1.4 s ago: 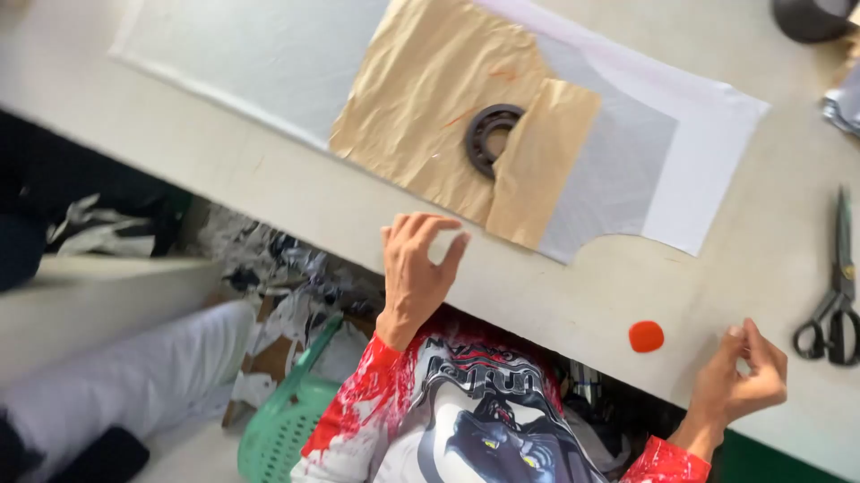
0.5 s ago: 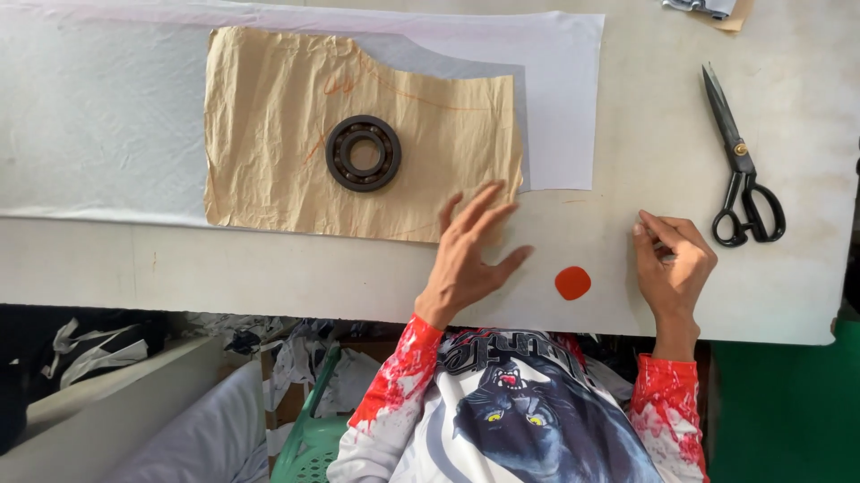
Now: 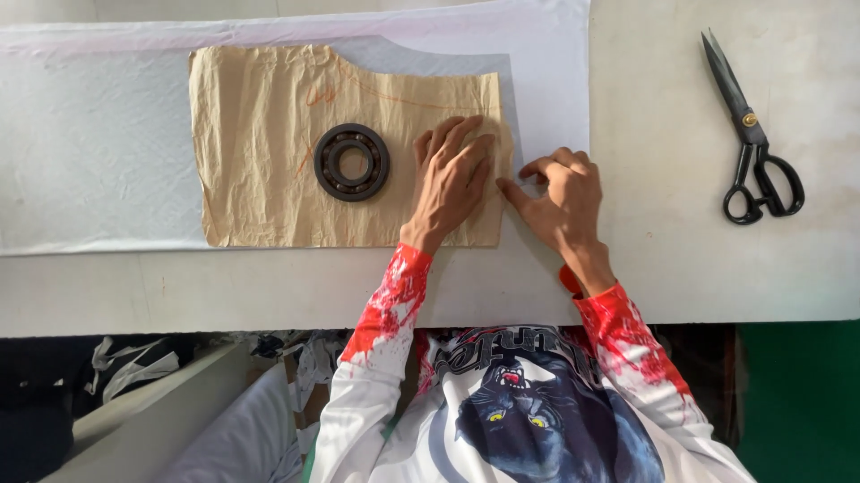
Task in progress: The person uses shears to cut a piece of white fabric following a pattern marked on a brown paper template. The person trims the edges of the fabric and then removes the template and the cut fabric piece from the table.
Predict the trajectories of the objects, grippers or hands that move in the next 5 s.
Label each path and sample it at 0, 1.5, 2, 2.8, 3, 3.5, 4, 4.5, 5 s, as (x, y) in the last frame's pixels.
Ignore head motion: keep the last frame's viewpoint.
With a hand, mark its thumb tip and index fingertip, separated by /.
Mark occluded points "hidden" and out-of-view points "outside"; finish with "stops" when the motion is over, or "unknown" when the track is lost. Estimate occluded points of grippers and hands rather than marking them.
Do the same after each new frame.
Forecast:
black tailor's shears: (751, 131) (751, 131) (751, 131) (745, 148) (733, 157) (599, 276) (547, 267) (549, 266) (551, 256)
left hand: (488, 159)/(491, 143) (508, 169)/(504, 110) (514, 178)/(505, 110) (513, 176)/(505, 108) (512, 178)/(501, 107) (510, 180)/(497, 95) (517, 179)/(497, 92) stops
right hand: (499, 180)/(524, 178) (517, 176)/(529, 180) (527, 187)/(519, 176) (721, 211)/(730, 201) (704, 220)/(726, 196) (614, 347)/(612, 300) (557, 327)/(555, 287) (538, 327)/(558, 282) (541, 315)/(559, 272)

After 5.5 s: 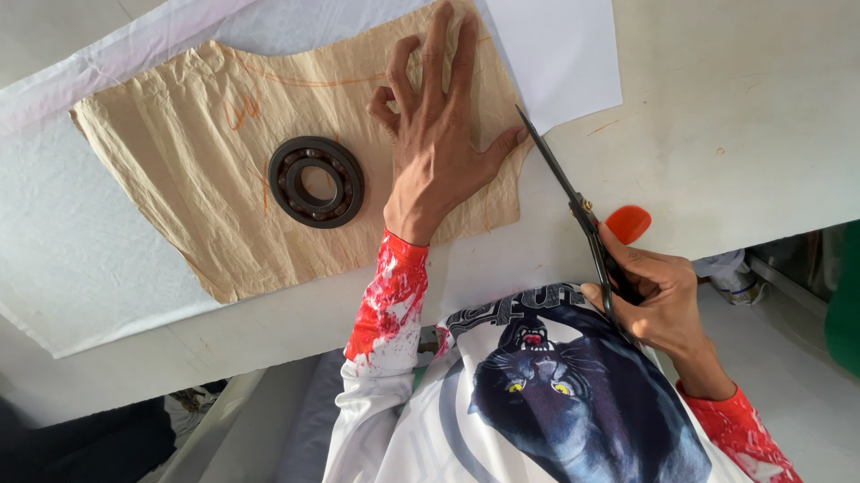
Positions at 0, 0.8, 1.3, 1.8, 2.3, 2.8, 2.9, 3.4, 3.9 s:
black tailor's shears: (586, 217) (579, 198) (566, 181) (559, 167) (555, 152) (544, 133) (544, 134) (535, 122) (529, 105)
right hand: (585, 285)/(600, 228) (578, 271)/(595, 211) (571, 259)/(585, 198) (559, 247)/(574, 188) (559, 241)/(575, 174) (554, 228)/(567, 156) (555, 226)/(562, 157) (545, 217)/(556, 147) (543, 204)/(546, 135)

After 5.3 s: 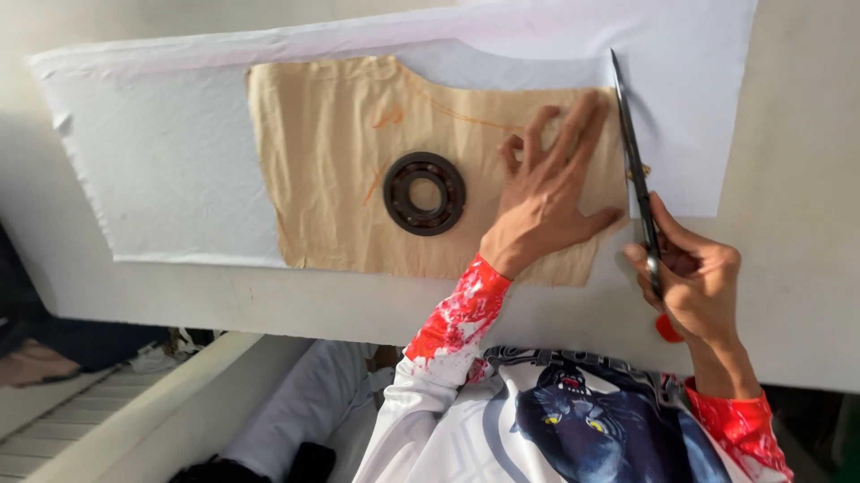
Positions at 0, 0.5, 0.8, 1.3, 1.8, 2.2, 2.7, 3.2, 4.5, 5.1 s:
black tailor's shears: (640, 181) (693, 181) (726, 195) (795, 204) (827, 227) (787, 198) (793, 123) (807, 120) (777, 76) (745, 76)
left hand: (617, 220)/(602, 103) (621, 163)/(607, 110) (593, 215)/(574, 182) (542, 291)/(538, 290) (455, 307)/(468, 330) (528, 232)/(525, 235) (586, 131)/(597, 109) (596, 124)/(597, 105) (599, 129)/(589, 112) (592, 134)/(583, 134)
right hand: (630, 251)/(650, 196) (718, 250)/(717, 186) (762, 267)/(749, 200) (833, 282)/(821, 217) outside outside/(814, 202) outside/(840, 122) outside/(857, 119) outside/(822, 62) (856, 114)/(780, 60)

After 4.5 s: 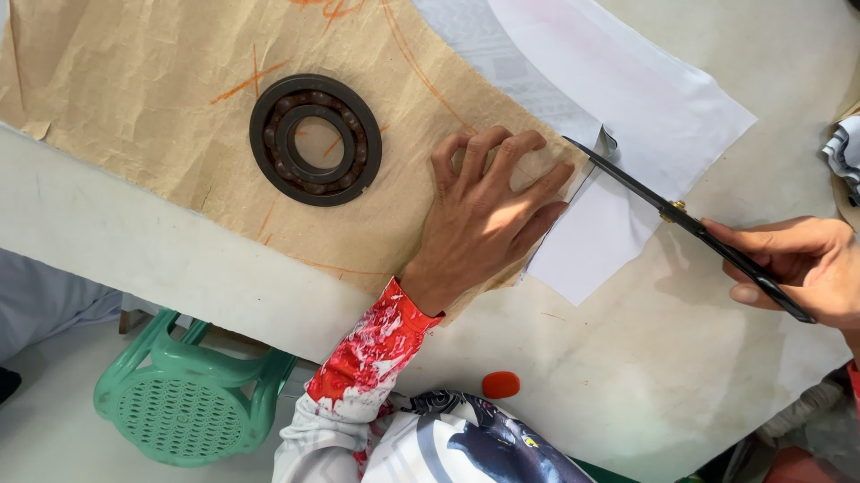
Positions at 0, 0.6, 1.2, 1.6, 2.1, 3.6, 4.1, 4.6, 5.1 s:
black tailor's shears: (676, 215) (661, 201) (645, 187) (631, 174) (616, 162) (581, 154) (561, 152) (541, 155) (531, 155)
left hand: (563, 191)/(566, 168) (557, 193)/(548, 187) (546, 190)/(541, 187) (549, 192)/(543, 184) (546, 194)/(538, 188) (434, 109)/(437, 88) (399, 78)/(416, 70) (371, 24)/outside (370, 17)/outside
right hand: (729, 290)/(707, 224) (709, 280)/(691, 205) (693, 273)/(683, 202) (676, 261)/(668, 187) (661, 251)/(651, 173) (608, 247)/(609, 166) (581, 246)/(589, 164) (555, 253)/(570, 164) (538, 258)/(558, 164)

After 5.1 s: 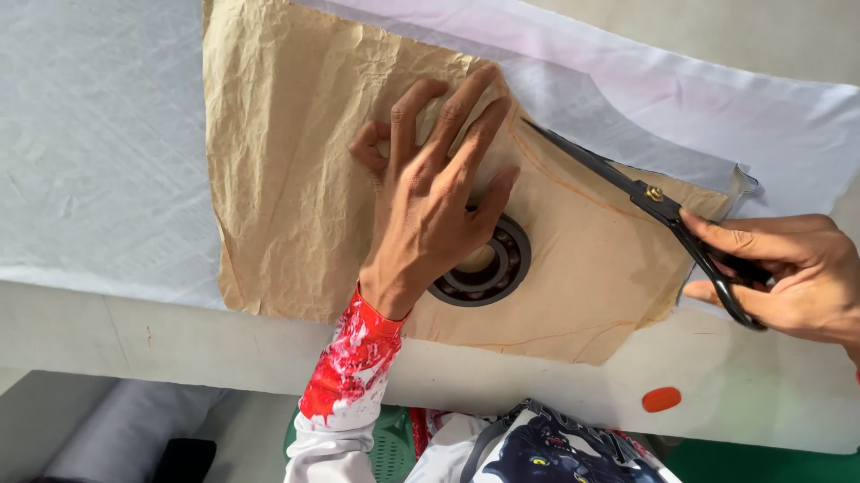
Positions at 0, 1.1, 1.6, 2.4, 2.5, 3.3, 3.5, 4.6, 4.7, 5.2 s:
black tailor's shears: (654, 201) (613, 213) (598, 216) (563, 222) (562, 221) (528, 202) (530, 194) (691, 171) (696, 171) (663, 119)
left hand: (504, 160)/(507, 104) (503, 157)/(502, 111) (506, 161)/(483, 102) (507, 160)/(485, 103) (505, 158)/(483, 103) (500, 160)/(481, 104) (501, 154)/(485, 102) (232, 159)/(192, 135) (227, 161)/(166, 135) (119, 327)/(91, 334)
right hand: (688, 299)/(690, 209) (621, 301)/(637, 233) (602, 301)/(621, 240) (545, 310)/(578, 251) (553, 301)/(576, 251) (502, 293)/(547, 222) (506, 282)/(544, 217) (730, 269)/(721, 194) (730, 274)/(727, 189) (759, 196)/(705, 123)

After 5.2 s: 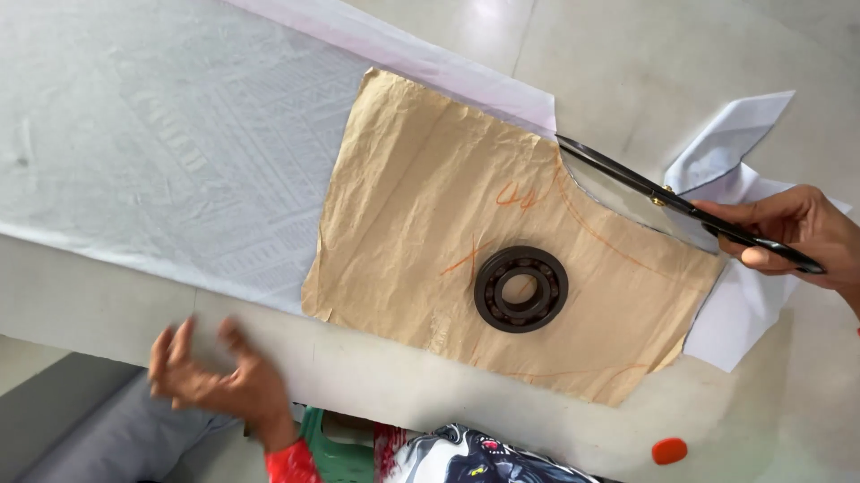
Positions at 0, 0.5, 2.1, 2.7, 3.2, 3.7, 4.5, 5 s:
black tailor's shears: (668, 199) (666, 182) hidden outside outside outside outside outside
left hand: (221, 314)/(189, 320) (198, 353)/(161, 373) (518, 458)/(524, 378) outside outside outside outside outside
right hand: (744, 260)/(700, 204) (732, 247)/(696, 182) unknown

